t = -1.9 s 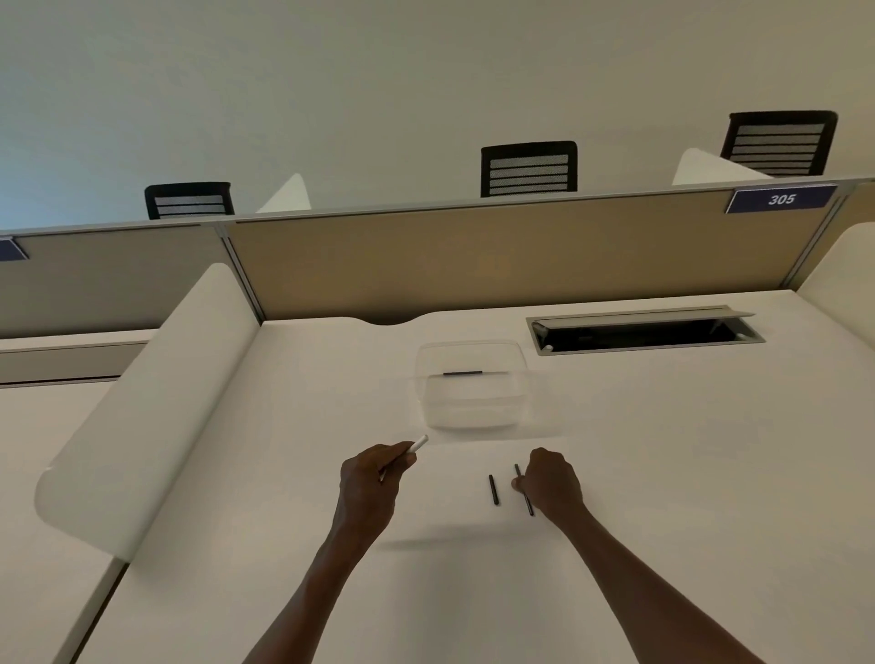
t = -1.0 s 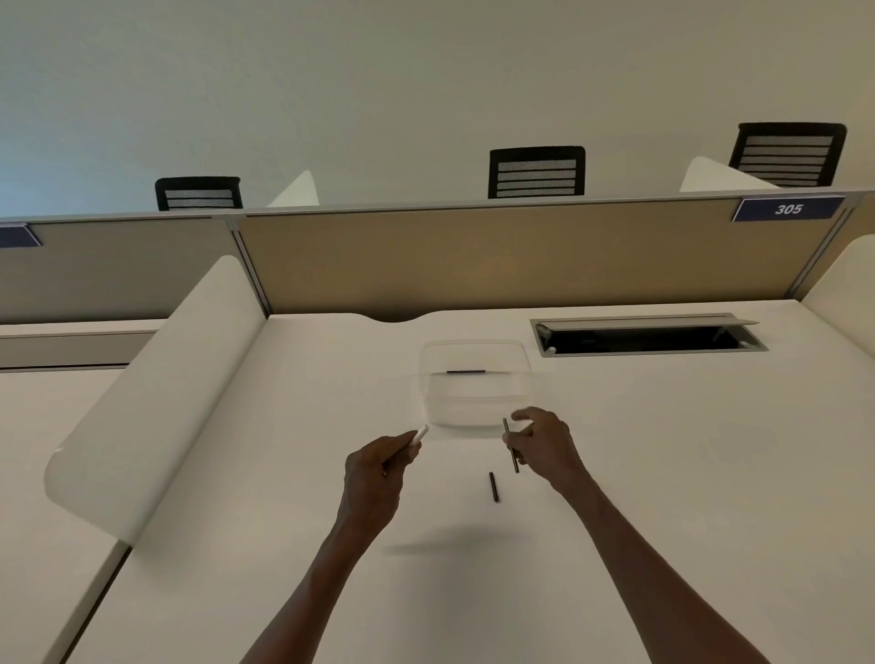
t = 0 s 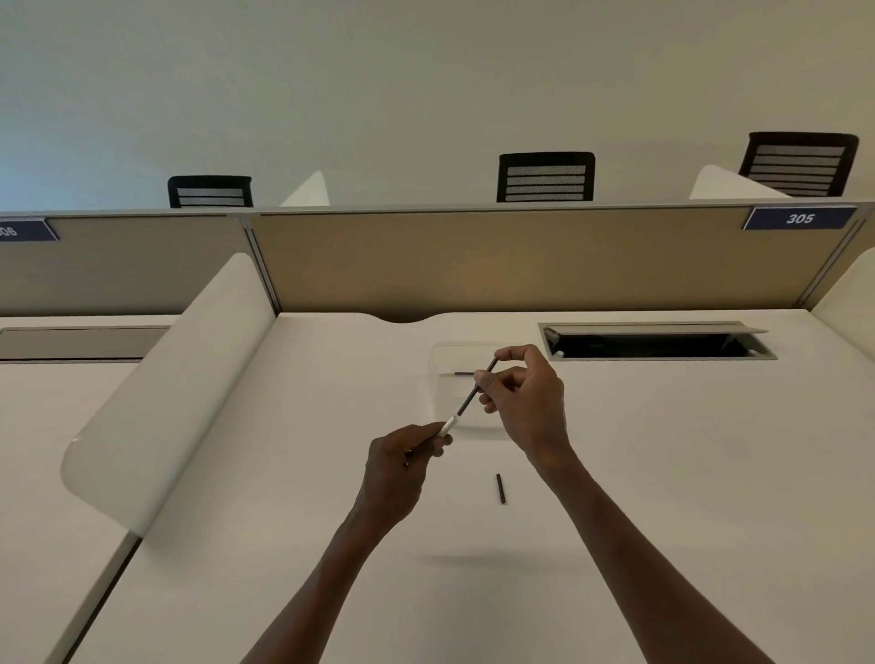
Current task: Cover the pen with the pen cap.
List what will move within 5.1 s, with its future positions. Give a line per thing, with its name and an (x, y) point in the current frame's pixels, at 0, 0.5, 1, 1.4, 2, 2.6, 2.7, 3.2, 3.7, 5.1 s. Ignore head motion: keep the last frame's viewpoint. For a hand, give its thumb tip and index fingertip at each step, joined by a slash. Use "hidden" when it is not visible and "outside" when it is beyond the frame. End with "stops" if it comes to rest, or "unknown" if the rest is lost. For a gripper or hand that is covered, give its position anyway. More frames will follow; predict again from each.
white pen with black cap: (437, 437) (441, 431) (432, 424) (428, 427) (424, 429) (426, 430) (425, 431) (430, 431) (433, 432) (402, 427)
short black pen end cap: (500, 489) (500, 489) (500, 489) (500, 489) (500, 489) (501, 479) (502, 469) (469, 401) (457, 412) hidden
left hand: (432, 443)/(451, 424) (444, 438)/(453, 423) (432, 432)/(441, 420) (430, 432)/(438, 419) (424, 434)/(432, 420) (425, 436)/(435, 422) (424, 437)/(435, 424) (427, 438)/(436, 421) (428, 439)/(438, 423) (430, 418)/(443, 426)
right hand: (480, 371)/(498, 360) (473, 372)/(490, 362) (451, 396)/(445, 400) (473, 404)/(466, 408) (504, 482)/(519, 486) (507, 487)/(512, 494) (507, 478)/(513, 486) (480, 406)/(476, 402) (468, 412)/(465, 407) (454, 431)/(453, 421)

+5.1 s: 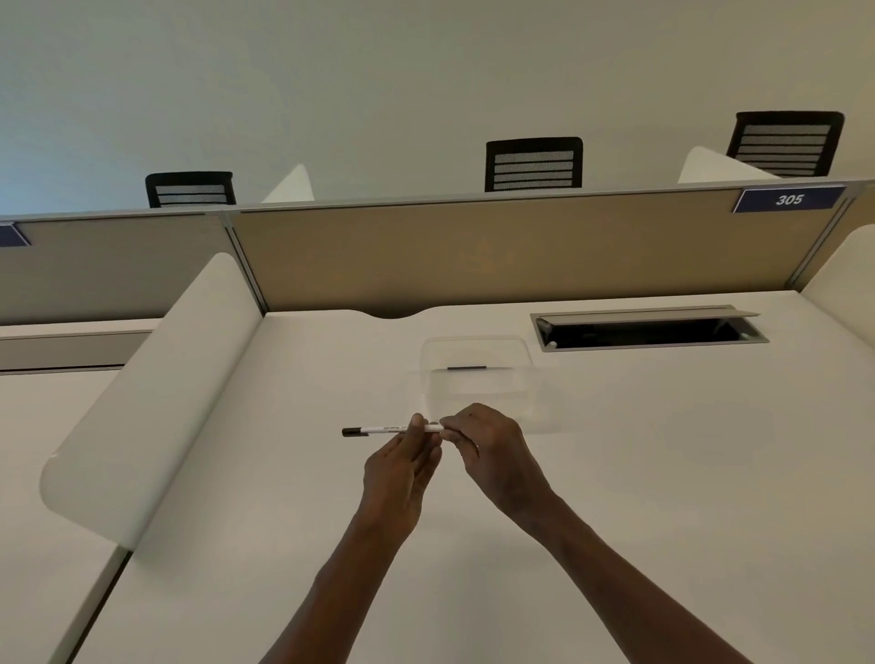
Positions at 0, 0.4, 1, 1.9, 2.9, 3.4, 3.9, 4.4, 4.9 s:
white pen with black cap: (394, 430) (388, 417) (382, 420) (380, 417) (380, 413) (379, 413) (378, 414) (377, 409) (381, 405)
left hand: (422, 419)/(436, 426) (419, 417)/(429, 416) (411, 418)/(418, 417) (409, 415)/(417, 416) (411, 412)/(421, 412) (409, 412)/(419, 414) (408, 413)/(417, 415) (408, 413)/(420, 413) (412, 403)/(420, 409)
right hand: (447, 432)/(446, 422) (448, 413)/(459, 441) (442, 410)/(450, 424) (439, 401)/(442, 417) (436, 408)/(444, 438) (428, 418)/(450, 437) (428, 425)/(446, 436) (435, 417)/(436, 432) (433, 420)/(449, 429)

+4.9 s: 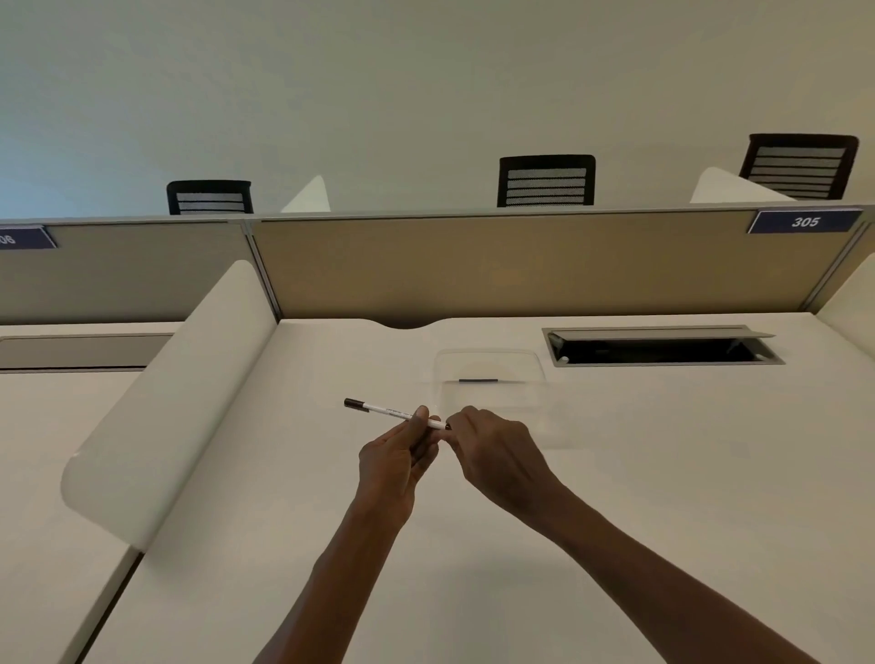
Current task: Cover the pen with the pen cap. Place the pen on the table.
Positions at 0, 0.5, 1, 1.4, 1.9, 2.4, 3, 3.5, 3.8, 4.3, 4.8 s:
white pen with black cap: (398, 415) (394, 422) (399, 416) (402, 412) (409, 412) (434, 419) (481, 420) (520, 417) stops
left hand: (428, 414)/(436, 421) (424, 427)/(438, 430) (429, 419)/(440, 425) (431, 419)/(444, 424) (436, 412)/(447, 414) (452, 411)/(466, 418) (437, 492)/(408, 456) (431, 505)/(406, 469) stops
right hand: (448, 431)/(465, 441) (448, 432)/(446, 450) (447, 421)/(458, 451) (450, 433)/(457, 440) (460, 419)/(454, 417) (461, 415)/(461, 403) (496, 383)/(497, 378) (513, 366)/(498, 377) (528, 346)/(530, 393) (537, 359)/(539, 394) (534, 366)/(536, 399)

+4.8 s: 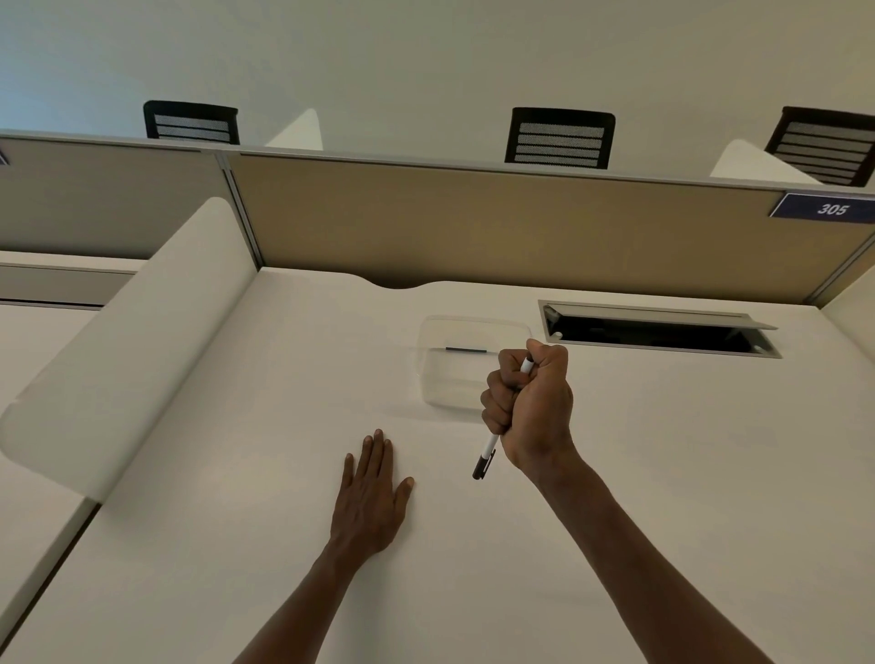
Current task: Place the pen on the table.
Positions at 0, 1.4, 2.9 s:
white pen with black cap: (507, 409) (499, 404) (464, 465)
left hand: (405, 478)/(382, 438) (419, 444)/(418, 445) (419, 414)/(427, 394)
right hand: (527, 349)/(526, 388) (526, 339)/(523, 384) (472, 490)/(480, 507)

